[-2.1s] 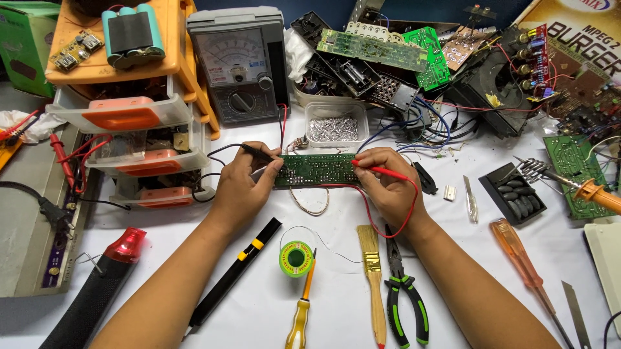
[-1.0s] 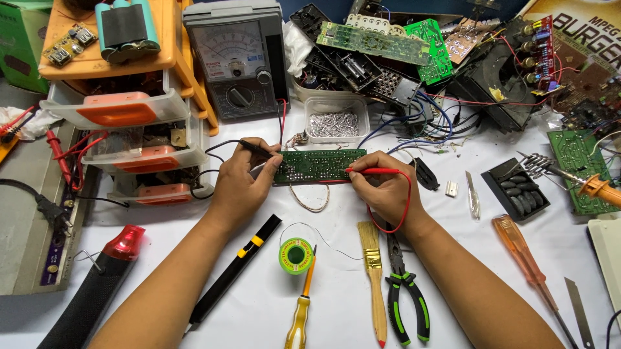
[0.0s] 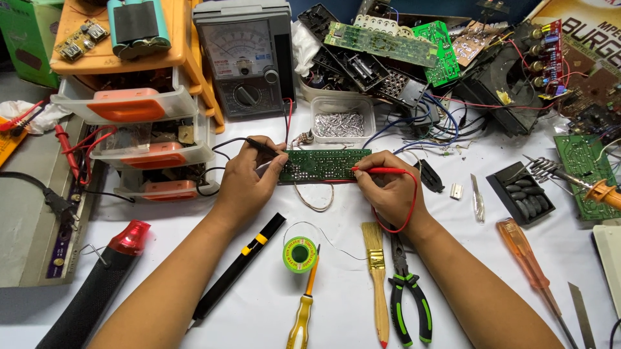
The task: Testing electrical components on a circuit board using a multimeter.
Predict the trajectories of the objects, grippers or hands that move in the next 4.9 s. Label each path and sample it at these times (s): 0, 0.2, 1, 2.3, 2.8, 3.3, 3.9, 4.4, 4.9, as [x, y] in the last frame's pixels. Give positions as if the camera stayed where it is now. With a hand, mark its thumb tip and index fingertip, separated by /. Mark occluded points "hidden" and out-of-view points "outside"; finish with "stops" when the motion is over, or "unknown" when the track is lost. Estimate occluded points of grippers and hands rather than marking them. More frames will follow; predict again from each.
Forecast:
red multimeter probe: [383, 171] [383, 171] [380, 173] [394, 161] [392, 163] [391, 163] [393, 169] stops
right hand: [358, 176]/[361, 168] [357, 176]/[360, 171] [356, 178]/[358, 172] [368, 160]/[368, 155] [368, 162]/[367, 156] [368, 163]/[367, 157] [366, 172]/[368, 169] stops

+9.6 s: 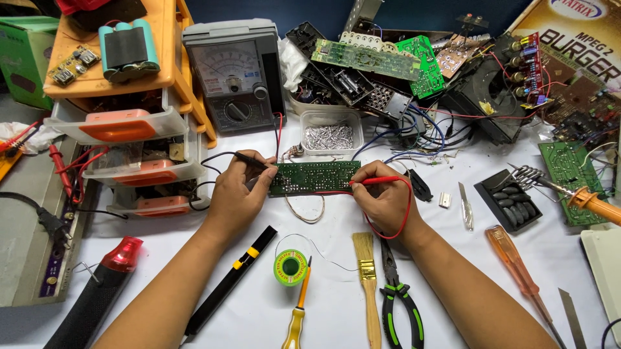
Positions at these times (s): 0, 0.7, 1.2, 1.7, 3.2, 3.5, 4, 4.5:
red multimeter probe: [378, 179] [378, 180] [383, 160] [372, 168] stops
right hand: [354, 186]/[354, 183] [355, 186]/[355, 182] [357, 166]/[358, 161] [347, 168]/[347, 163] [346, 171]/[345, 166] stops

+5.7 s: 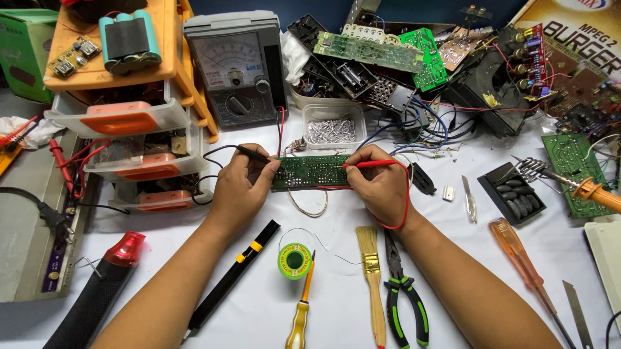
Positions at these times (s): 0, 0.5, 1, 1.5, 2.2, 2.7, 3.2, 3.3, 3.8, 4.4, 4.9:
red multimeter probe: [373, 164] [371, 164] [372, 165] [370, 166] [369, 166] [367, 167] [366, 168] [365, 168] [378, 165] [363, 174] [363, 173]
right hand: [350, 168]/[347, 162] [349, 170]/[347, 164] [349, 169]/[346, 164] [348, 170]/[346, 163] [346, 169]/[345, 164] [344, 173]/[343, 166] [345, 173]/[342, 168] [344, 173]/[342, 167] [354, 166]/[354, 162] [339, 175]/[341, 172] [340, 176]/[340, 172]

